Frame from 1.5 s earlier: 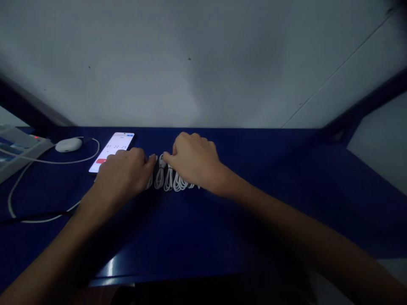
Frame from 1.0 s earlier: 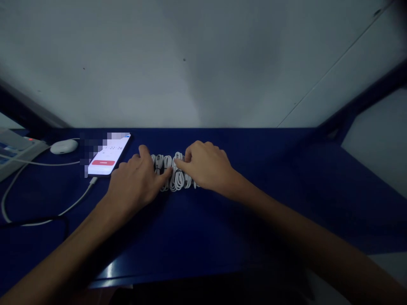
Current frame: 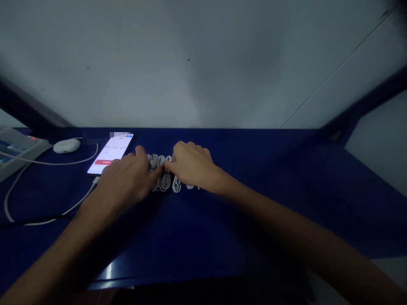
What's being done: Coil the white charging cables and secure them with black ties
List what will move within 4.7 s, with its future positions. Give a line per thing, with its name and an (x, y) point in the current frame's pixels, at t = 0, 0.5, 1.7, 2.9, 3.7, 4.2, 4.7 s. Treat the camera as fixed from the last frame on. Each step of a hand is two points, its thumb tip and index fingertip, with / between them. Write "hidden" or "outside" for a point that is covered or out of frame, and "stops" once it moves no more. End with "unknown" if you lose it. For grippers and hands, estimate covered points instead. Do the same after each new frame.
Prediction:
coiled white charging cable: (199, 185) hidden (194, 165) hidden (184, 160) (205, 161) (208, 164)
black twist tie: hidden hidden hidden hidden (185, 159) (203, 164) (206, 166)
coiled white charging cable: (164, 173) (163, 172) (162, 173) (163, 170) (169, 160) stops
coiled white charging cable: (176, 178) (174, 174) (170, 174) (171, 175) (177, 158) stops
coiled white charging cable: (190, 185) (182, 165) (178, 174) (179, 179) (181, 165) stops
left hand: (163, 162)/(146, 163) (170, 165)/(145, 160) (156, 150)/(148, 150) (157, 152)/(155, 152) (165, 144)/(165, 143) (212, 176)/(207, 158) (214, 175)/(203, 159)
right hand: (166, 163)/(174, 167) (172, 164)/(191, 148) (188, 160)/(201, 152) (168, 159)/(172, 153) (182, 149)/(174, 140) (204, 157)/(202, 140) (208, 169)/(199, 159)

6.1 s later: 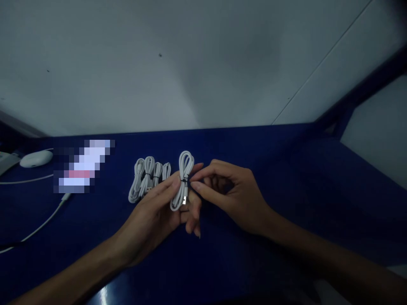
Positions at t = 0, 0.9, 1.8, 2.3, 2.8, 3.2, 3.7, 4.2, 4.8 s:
black twist tie: (184, 180) (190, 183) (181, 188) (191, 179) (181, 188) (182, 190) (180, 188) (193, 183) (193, 183)
left hand: (182, 177)/(204, 170) (189, 182)/(196, 177) (189, 195)/(188, 183) (188, 188)/(187, 184) (188, 191)/(191, 184) (186, 193)/(192, 185) (186, 191)/(186, 184) (189, 191)/(187, 190) (185, 188)/(186, 184)
right hand: (193, 186)/(192, 185) (190, 188)/(193, 185) (188, 192)/(193, 191) (197, 187)/(194, 182) (197, 182)/(195, 189) (193, 187)/(192, 192) (186, 192)/(191, 189) (200, 184)/(195, 190) (205, 182)/(197, 194)

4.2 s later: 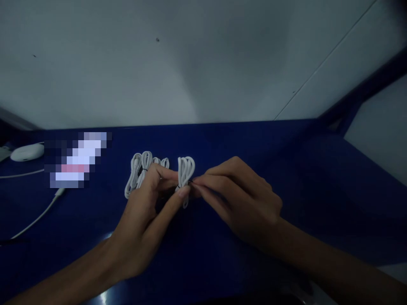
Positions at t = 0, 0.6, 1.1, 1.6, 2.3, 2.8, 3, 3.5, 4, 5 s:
coiled white charging cable: (185, 178) (181, 175) (179, 172) (177, 170) (143, 158) (120, 166) (122, 167) (132, 166) (138, 169) (132, 165)
black twist tie: (191, 181) (192, 181) (196, 181) (194, 177) (217, 157) (186, 168) (185, 169) (193, 181) (189, 184) (196, 180)
left hand: (188, 190)/(184, 189) (183, 186)/(184, 183) (180, 186)/(179, 177) (179, 185)/(178, 176) (156, 164)/(145, 163) (168, 169)/(164, 167) (167, 168)/(162, 172) (165, 172)/(161, 176) (169, 173)/(163, 183) (169, 169)/(163, 176)
right hand: (199, 182)/(193, 190) (205, 181)/(196, 193) (197, 179)/(202, 190) (204, 174)/(201, 184) (221, 155)/(220, 165) (201, 166)/(203, 177) (198, 174)/(198, 178) (194, 178)/(194, 187) (189, 191)/(196, 189) (198, 182)/(198, 186)

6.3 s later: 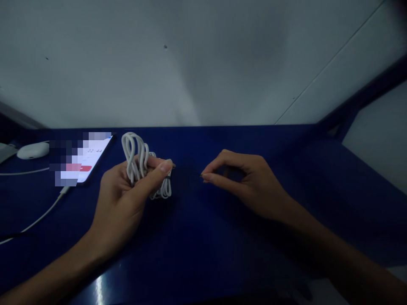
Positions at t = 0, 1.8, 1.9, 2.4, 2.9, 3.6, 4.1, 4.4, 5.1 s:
coiled white charging cable: (135, 158) (155, 170) (155, 169) (176, 184) (199, 206) (191, 184) (190, 185) (188, 188) (192, 183)
black twist tie: (188, 170) (194, 190) (195, 191) (227, 162) hidden hidden hidden hidden hidden
left hand: (170, 163)/(165, 174) (186, 178)/(180, 182) (185, 177)/(180, 174) (175, 171)/(194, 181) (208, 218)/(208, 216) (194, 193)/(186, 159) (190, 184)/(188, 162) (192, 185)/(190, 167) (189, 182)/(192, 161)
right hand: (204, 177)/(204, 179) (195, 193)/(196, 194) (197, 192)/(198, 194) (225, 161)/(231, 169) (204, 169)/(207, 172) (194, 188)/(194, 183) (194, 186)/(198, 180) (191, 184)/(199, 185) (189, 192)/(200, 182)

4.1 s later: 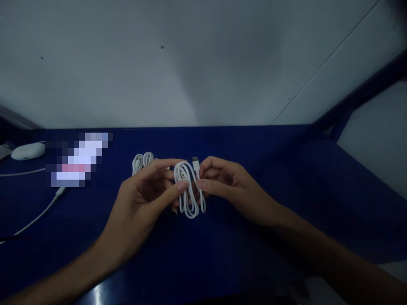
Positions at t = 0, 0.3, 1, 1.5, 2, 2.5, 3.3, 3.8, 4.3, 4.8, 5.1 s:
coiled white charging cable: (189, 188) (187, 190) (191, 186) (191, 183) (193, 181) (195, 180) (203, 179) (194, 179) (194, 182) (192, 189) (195, 186)
left hand: (189, 187)/(187, 165) (191, 187)/(189, 170) (188, 185)/(191, 163) (186, 183)/(181, 179) (188, 194)/(184, 186) (186, 189)/(184, 174) (188, 183)/(180, 178) (192, 185)/(190, 187) (190, 188)/(188, 178) (190, 196)/(186, 183) (194, 188)/(188, 188)
right hand: (193, 189)/(197, 183) (190, 188)/(198, 188) (189, 195)/(199, 185) (189, 193)/(200, 183) (190, 188)/(202, 183) (192, 182)/(203, 179) (198, 177)/(210, 180) (202, 171)/(200, 186) (199, 168)/(195, 192) (190, 181)/(182, 197) (195, 176)/(189, 194)

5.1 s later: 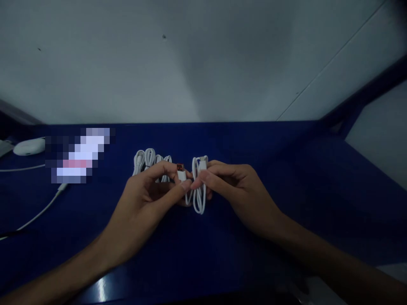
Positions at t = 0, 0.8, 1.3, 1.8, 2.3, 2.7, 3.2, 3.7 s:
left hand: (197, 186)/(191, 185) (196, 181)/(194, 179) (195, 187)/(194, 179) (196, 186)/(196, 179) (197, 185)/(195, 177) stops
right hand: (198, 173)/(192, 192) (197, 177)/(193, 192) (197, 180)/(194, 198) (199, 180)/(197, 201) (198, 181)/(198, 201) (199, 180)/(197, 200) (199, 181)/(195, 197) (198, 181)/(193, 197)

